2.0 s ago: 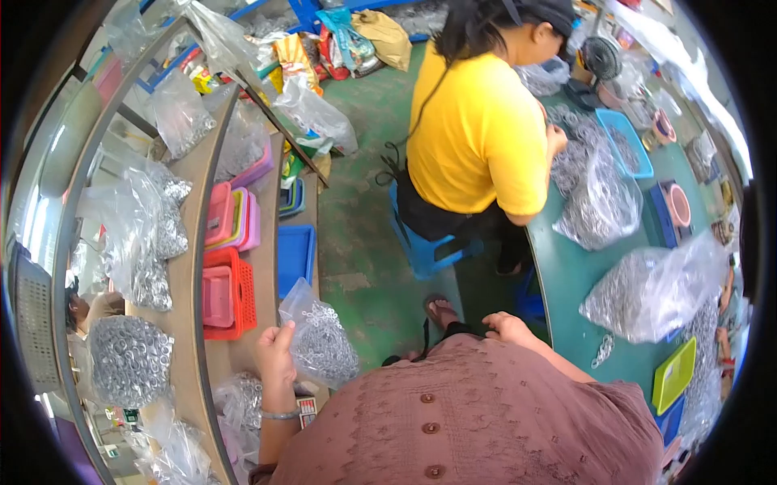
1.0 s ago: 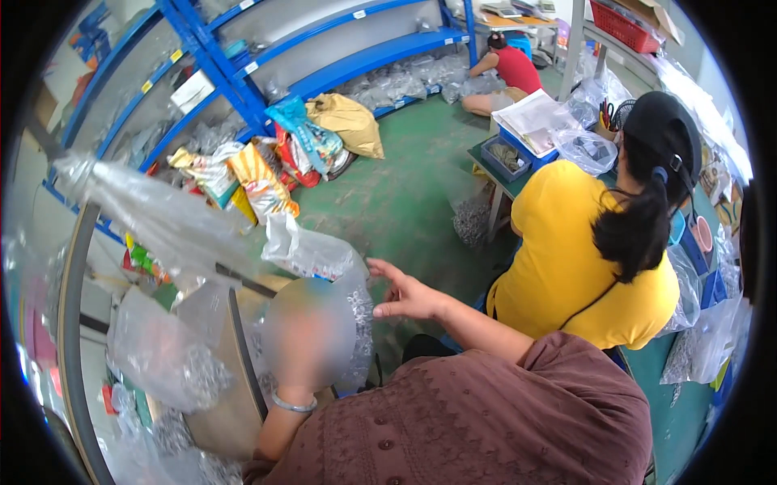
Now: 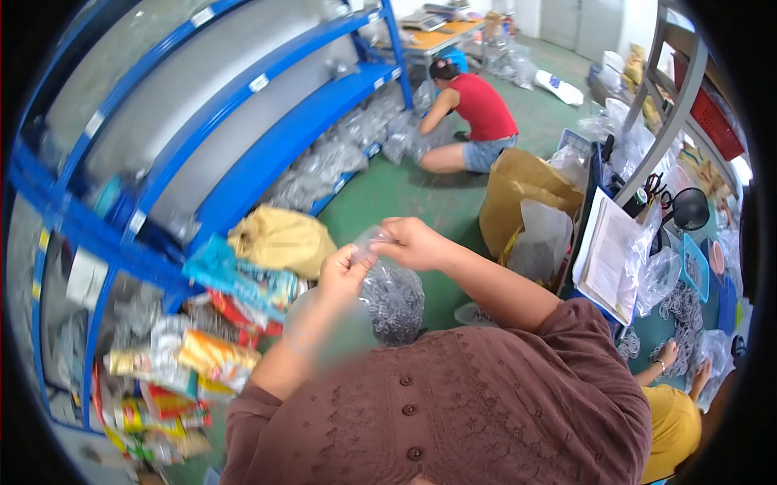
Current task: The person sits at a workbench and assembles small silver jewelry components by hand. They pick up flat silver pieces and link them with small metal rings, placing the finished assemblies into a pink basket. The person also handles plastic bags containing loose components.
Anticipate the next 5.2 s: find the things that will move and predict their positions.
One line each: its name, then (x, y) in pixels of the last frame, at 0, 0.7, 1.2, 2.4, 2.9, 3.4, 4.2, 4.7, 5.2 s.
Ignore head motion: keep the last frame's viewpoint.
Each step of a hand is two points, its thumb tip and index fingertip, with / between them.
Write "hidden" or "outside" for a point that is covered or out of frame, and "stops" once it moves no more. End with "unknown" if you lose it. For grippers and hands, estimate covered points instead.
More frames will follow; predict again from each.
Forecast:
clear bag of silver rings: (388, 297) (346, 117) (366, 57) (429, 28) (427, 33) (425, 33) hidden hidden hidden
left hand: (373, 256)/(373, 255) (334, 93)/(337, 97) (359, 43)/(361, 45) (426, 11)/(427, 13) (419, 21)/(419, 24) (418, 16)/(408, 22) outside (645, 242)/(654, 255) outside
right hand: (375, 250)/(382, 248) (478, 211)/(478, 216) (483, 200)/(483, 203) unknown

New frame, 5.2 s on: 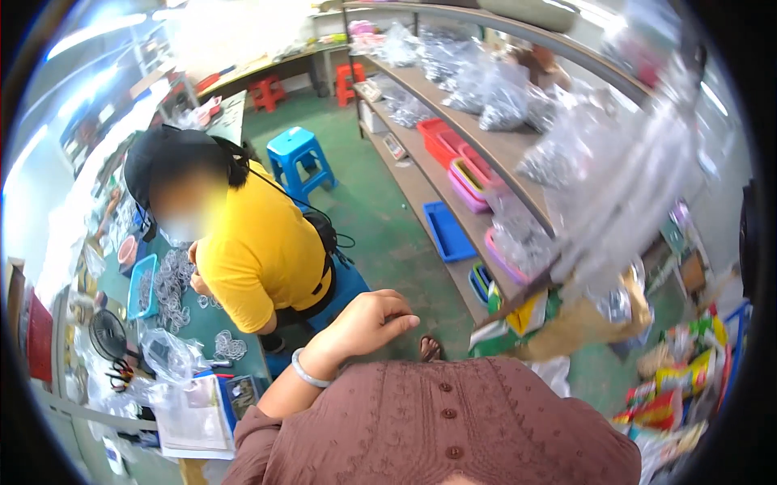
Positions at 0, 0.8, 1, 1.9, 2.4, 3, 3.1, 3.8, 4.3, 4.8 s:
left hand: (411, 321)/(405, 314) (337, 145)/(330, 145) (307, 138)/(301, 141) (242, 143)/(233, 145) unknown
right hand: (503, 388)/(507, 391) (397, 175)/(399, 178) (396, 168)/(399, 170) (267, 119)/(266, 119) (254, 118)/(248, 114) (243, 123)/(230, 123) (243, 121)/(230, 123) (237, 124)/(230, 125) stops

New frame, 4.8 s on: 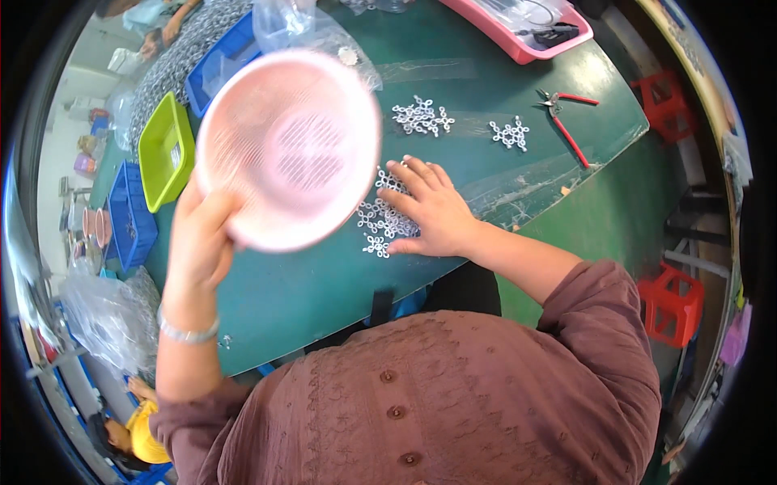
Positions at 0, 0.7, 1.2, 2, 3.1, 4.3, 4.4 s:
round pink perforated basket: (288, 150) (450, 326) (441, 285) (440, 297) (448, 305) (525, 101) (525, 99)
large pile of silver cross-shaped links: (388, 212) (387, 205) (386, 243) (390, 275) (450, 300) (520, 109) (517, 108)
small bunch of silver cross-shaped links: (509, 133) (509, 133) (509, 133) (509, 133) (509, 133) (515, 168) (513, 165)
left hand: (242, 191)/(243, 150) (414, 324)/(419, 309) (417, 280)/(424, 282) (411, 292)/(418, 289) (423, 308)/(425, 291) (494, 91)/(489, 101) (463, 84)/(448, 90)
right hand: (395, 247)/(384, 194) (381, 211)/(377, 173) (392, 251)/(394, 215) (388, 279)/(381, 254) (470, 290)/(468, 281) (519, 177)/(515, 164) (516, 176)/(515, 163)

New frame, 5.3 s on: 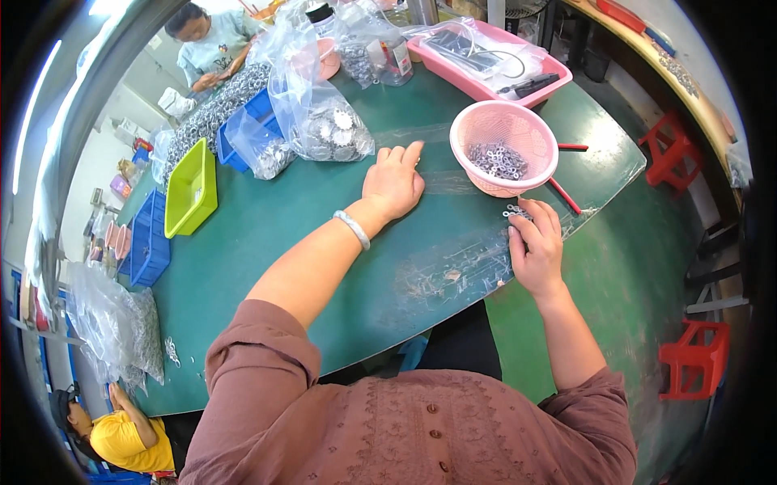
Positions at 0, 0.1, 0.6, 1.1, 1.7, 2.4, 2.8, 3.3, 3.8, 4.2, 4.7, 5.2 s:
medium bunch of silver cross-shaped links: hidden hidden (383, 165) (339, 205) (311, 227) hidden hidden hidden hidden hidden hidden hidden
small clear plastic medallion bag: (260, 148) (260, 148) (260, 148) (260, 148) (260, 148) (260, 148) (263, 150) (247, 310) (234, 299) (281, 267) (276, 251) (230, 271)
pile of flat silver medallions: (272, 159) (272, 159) (272, 159) (272, 159) (272, 159) (272, 159) (273, 159) (262, 322) (238, 310) (283, 268) (296, 261) (307, 254)
left hand: (416, 174)/(415, 165) (415, 174)/(415, 165) (384, 166)/(382, 161) (328, 183)/(349, 179) (298, 196)/(323, 196) (223, 125)/(228, 121) (252, 144)/(260, 147) (230, 263)/(239, 260) (225, 293)/(240, 280) (249, 247)/(254, 244) (236, 224)/(235, 219) (207, 220)/(206, 214)
right hand: (516, 231)/(516, 218) (518, 230)/(518, 218) (514, 229)/(514, 217) (404, 207)/(395, 188) (317, 228)/(311, 210) (330, 259)/(322, 250) (325, 245)/(321, 239) (230, 275)/(221, 253) (239, 277)/(243, 271) (327, 254)/(331, 226) (344, 249)/(338, 221) (350, 249)/(339, 226)

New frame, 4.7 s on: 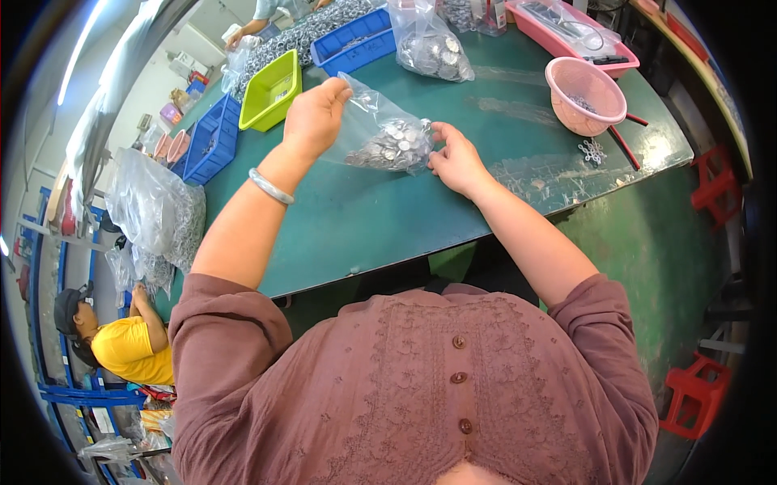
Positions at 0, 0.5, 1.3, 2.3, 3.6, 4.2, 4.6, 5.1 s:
small clear plastic medallion bag: (381, 130) (340, 129) (278, 168) stops
pile of flat silver medallions: (396, 145) (398, 151) (394, 156) (387, 161) (393, 158) stops
left hand: (351, 94)/(348, 93) (325, 83)/(322, 81) (269, 182)/(260, 164) (334, 220)/(339, 197) (353, 216)/(348, 205) (329, 208)/(341, 201) (328, 211)/(338, 207) (324, 210)/(335, 207)
right hand: (435, 153)/(433, 128) (441, 155)/(433, 133) (402, 174)/(397, 149) (400, 193)/(390, 179) (362, 210)/(360, 204) (344, 205)/(347, 207) (342, 208)/(343, 211) (343, 208)/(342, 211)

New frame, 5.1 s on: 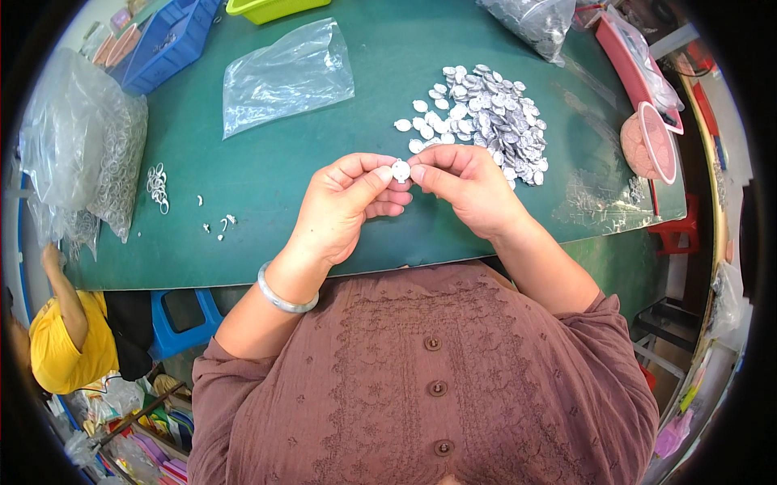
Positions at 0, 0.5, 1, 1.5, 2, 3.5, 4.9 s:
single flat silver medallion: (401, 171) (400, 171) (398, 167) (396, 171) (396, 171) (384, 164) (377, 176)
left hand: (385, 167)/(398, 164) (380, 163)/(396, 163) (381, 162)/(393, 169) (382, 168)/(388, 183) (383, 169)/(390, 178) (379, 173)/(393, 150) (380, 172)/(389, 170)
right hand: (416, 170)/(406, 172) (415, 170)/(405, 172) (406, 178)/(404, 177) (411, 171)/(400, 186) (413, 176)/(404, 180) (441, 163)/(439, 146) (433, 174)/(432, 164)

